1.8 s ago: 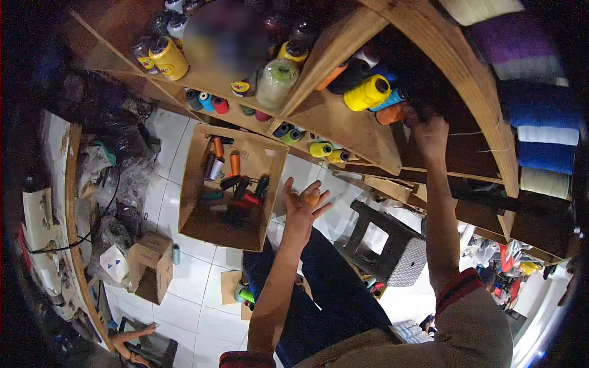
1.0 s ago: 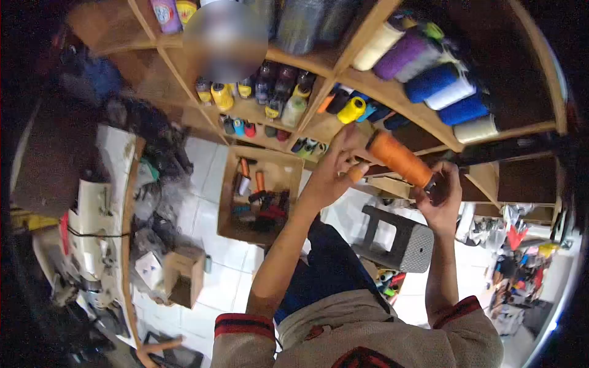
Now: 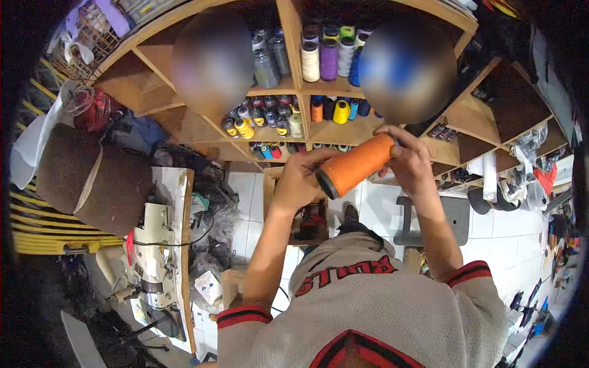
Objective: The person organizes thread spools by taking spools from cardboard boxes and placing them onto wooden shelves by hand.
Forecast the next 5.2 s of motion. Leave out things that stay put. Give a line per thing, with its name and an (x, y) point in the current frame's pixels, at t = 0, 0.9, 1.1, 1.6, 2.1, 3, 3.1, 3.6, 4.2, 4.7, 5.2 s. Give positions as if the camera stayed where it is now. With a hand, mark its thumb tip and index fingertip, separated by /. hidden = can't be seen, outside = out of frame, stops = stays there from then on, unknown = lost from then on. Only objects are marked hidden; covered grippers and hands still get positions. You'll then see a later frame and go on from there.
large orange thread spool: (356, 166) (371, 126) (378, 134) (393, 166) (367, 148) (367, 125) (367, 127) (389, 155) (381, 160) (363, 133) (358, 103)
left hand: (340, 164)/(343, 157) (367, 148)/(364, 143) (365, 153)/(367, 154) (375, 176)/(376, 171) (360, 159)/(354, 155) (358, 157)/(359, 155) (356, 158)/(358, 155) (371, 173)/(375, 170) (368, 167)/(366, 164) (359, 154)/(350, 142) (352, 153)/(350, 140)
right hand: (393, 150)/(377, 132) (397, 130)/(397, 118) (408, 125)/(393, 121) (401, 143)/(392, 137) (379, 142)/(375, 123) (393, 125)/(390, 110) (395, 120)/(387, 110) (405, 124)/(387, 120) (393, 147)/(378, 135) (377, 123)/(373, 110) (388, 93)/(379, 87)

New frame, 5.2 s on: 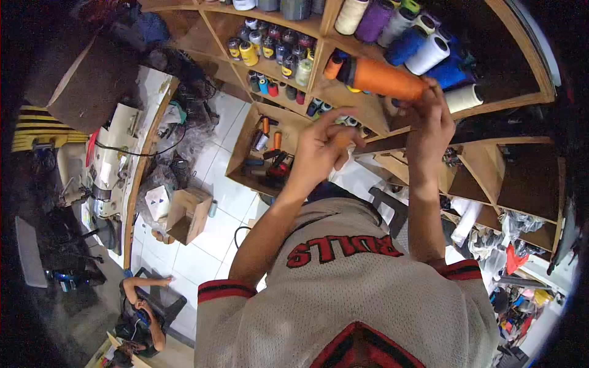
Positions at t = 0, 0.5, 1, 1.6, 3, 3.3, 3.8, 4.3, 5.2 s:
large orange thread spool: (387, 80) (390, 130) (387, 77) (387, 81) (377, 94) stops
slim orange thread spool: (266, 125) (266, 125) (266, 125) (266, 125) (266, 125) (266, 125) (266, 125) (266, 125) (257, 149)
dark thread spool: (273, 122) (273, 122) (273, 122) (273, 122) (273, 122) (273, 122) (273, 122) (273, 122) (262, 139)
left hand: (351, 132)/(355, 117) (341, 111)/(344, 103) (340, 108)/(342, 102) (378, 114)/(372, 29) (288, 192)/(286, 175) (276, 195)/(274, 182) (259, 168)/(258, 167) (267, 131)/(263, 124) (260, 143)/(260, 147)
right hand: (429, 91)/(421, 78) (414, 107)/(411, 92) (436, 90)/(426, 75) (426, 92)/(423, 73) (381, 91)/(391, 83) (380, 89)/(390, 87) (283, 150)/(286, 147) (275, 139)/(279, 136) (280, 140)/(284, 144)

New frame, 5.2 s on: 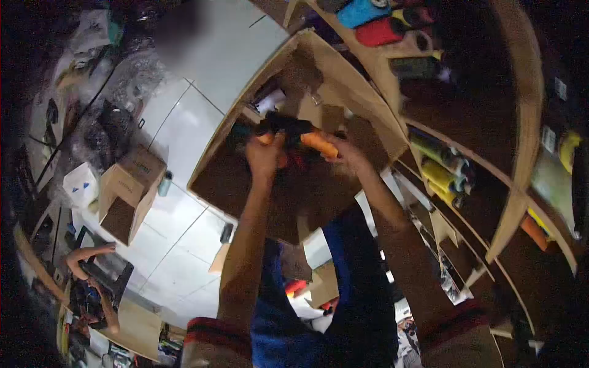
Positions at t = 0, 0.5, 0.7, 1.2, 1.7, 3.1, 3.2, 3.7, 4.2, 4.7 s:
orange thread spool: (319, 144) (455, 299) (499, 292) (534, 251) (530, 243) stops
slim orange thread spool: (270, 144) (214, 360) outside outside outside outside outside hidden hidden hidden
dark thread spool: (289, 126) (240, 323) (318, 337) (385, 325) (425, 358) hidden hidden hidden (524, 253) (524, 253)
left hand: (283, 137)/(277, 142) (220, 331)/(218, 317) (306, 352)/(291, 342) (387, 344)/(375, 345) outside outside outside outside outside outside/(227, 357)
right hand: (323, 136)/(322, 139) (481, 324)/(469, 298) (501, 311)/(516, 298) (543, 267)/(550, 257) (506, 275)/(507, 263) (541, 247)/(547, 239) (544, 250)/(549, 242) outside (553, 236)/(556, 220) (532, 233)/(531, 217)

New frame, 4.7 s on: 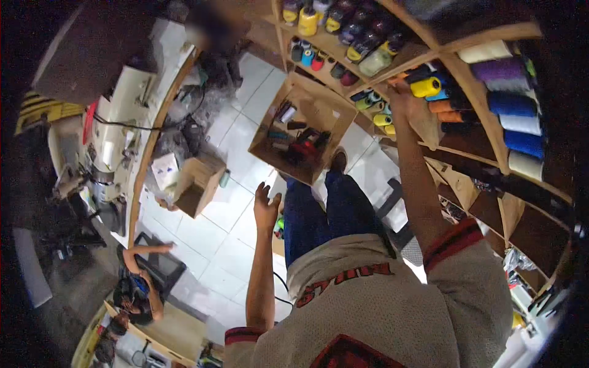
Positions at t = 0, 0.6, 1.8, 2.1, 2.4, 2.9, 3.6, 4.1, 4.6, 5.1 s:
red thread spool: hidden (302, 139) (299, 135) (308, 117) (304, 113) (362, 128) (381, 234) (371, 192) (316, 154) (305, 155)
red thread spool: hidden (297, 143) (307, 150) (314, 137) (316, 139) (384, 164) (395, 234) (421, 144) (427, 106) (410, 81)
white thread spool: hidden hidden (280, 129) (271, 119) (279, 115) (246, 153) (336, 247) (347, 224) (312, 211) (314, 210)
navy thread spool: hidden hidden hidden hidden (285, 152) (265, 188) (309, 252) (329, 237) (311, 216) (316, 217)
left hand: (279, 195)/(263, 183) (283, 139)/(279, 144) (289, 134)/(277, 137) (281, 125)/(269, 127) (287, 126)/(284, 117) (264, 138)/(262, 116) (348, 209)/(344, 145) (338, 180)/(334, 134) (260, 163)/(285, 129) (256, 173)/(277, 137)
right hand: (386, 90)/(390, 88) (306, 144)/(308, 140) (298, 141)/(303, 140) (309, 125)/(310, 129) (311, 126)/(307, 122) (372, 168)/(374, 79) (363, 222)/(404, 124) (360, 159)/(404, 122) (423, 97)/(430, 94) (409, 75)/(425, 74)

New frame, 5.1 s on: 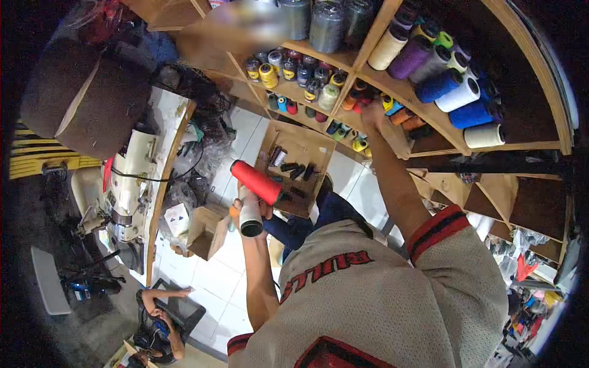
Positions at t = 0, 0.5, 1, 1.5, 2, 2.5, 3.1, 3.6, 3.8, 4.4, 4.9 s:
red thread spool: (257, 182) (279, 167) (350, 136) (346, 110) stops
white thread spool: (250, 211) (267, 194) (273, 195) (269, 205) (277, 189) (325, 168) (359, 113) stops
navy thread spool: (283, 231) (294, 224) (296, 225) (292, 232) (291, 221) (297, 213) (280, 225) (307, 192) (326, 181) (375, 112) (373, 113)
left hand: (231, 201)/(246, 175) (255, 181)/(262, 155) (267, 180)/(264, 156) (264, 193)/(255, 169) (280, 181)/(259, 161) (302, 170)/(282, 152) (272, 186)/(265, 179) (300, 158)/(297, 152) (316, 147)/(314, 141) (265, 193)/(262, 188) (270, 202)/(269, 199)
right hand: (360, 98)/(374, 92) (317, 141)/(313, 139) (350, 142)/(345, 136) (340, 117)/(351, 112) (318, 148)/(321, 154) (331, 179)/(324, 173) (348, 120)/(362, 114) (316, 198)/(314, 190) (327, 195)/(327, 183) (367, 116)/(376, 115) (349, 158)/(350, 157)

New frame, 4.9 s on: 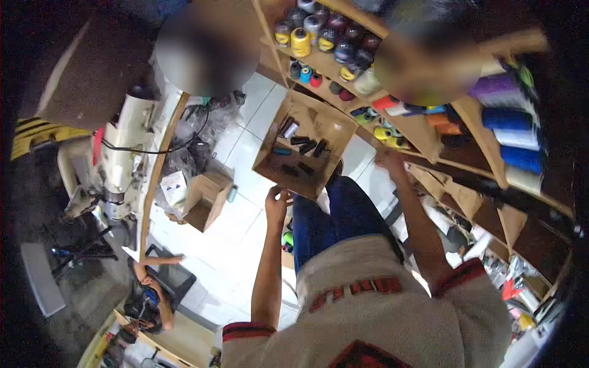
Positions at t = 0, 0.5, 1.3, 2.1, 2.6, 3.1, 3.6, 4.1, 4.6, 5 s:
turquoise thread spool: (282, 151) (283, 150) (292, 154) (266, 167) (311, 189) (306, 188) (266, 181) (226, 193) (248, 205) (271, 197)
black thread spool: (299, 140) (299, 140) (300, 142) (335, 150) (369, 214) (370, 187) (412, 154) (433, 146) (424, 115) (417, 112)
charcoal thread spool: (307, 147) (307, 147) (305, 149) (351, 165) (338, 185) (333, 181) (292, 171) (244, 176) (266, 189) (293, 183)
left hand: (285, 190)/(284, 185) (285, 152)/(282, 151) (295, 155)/(290, 154) (268, 161)/(265, 152) (332, 194)/(329, 174) (337, 193)/(327, 180) (290, 178)/(276, 166) (232, 184)/(226, 176) (257, 196)/(248, 189) (287, 186)/(277, 179)
right hand: (379, 152)/(379, 151) (304, 149)/(300, 139) (306, 146)/(303, 140) (343, 167)/(335, 159) (384, 232)/(348, 203) (353, 209)/(374, 180) (396, 164)/(408, 153) (429, 145)/(437, 143) (419, 113)/(428, 109) (409, 123)/(413, 118)

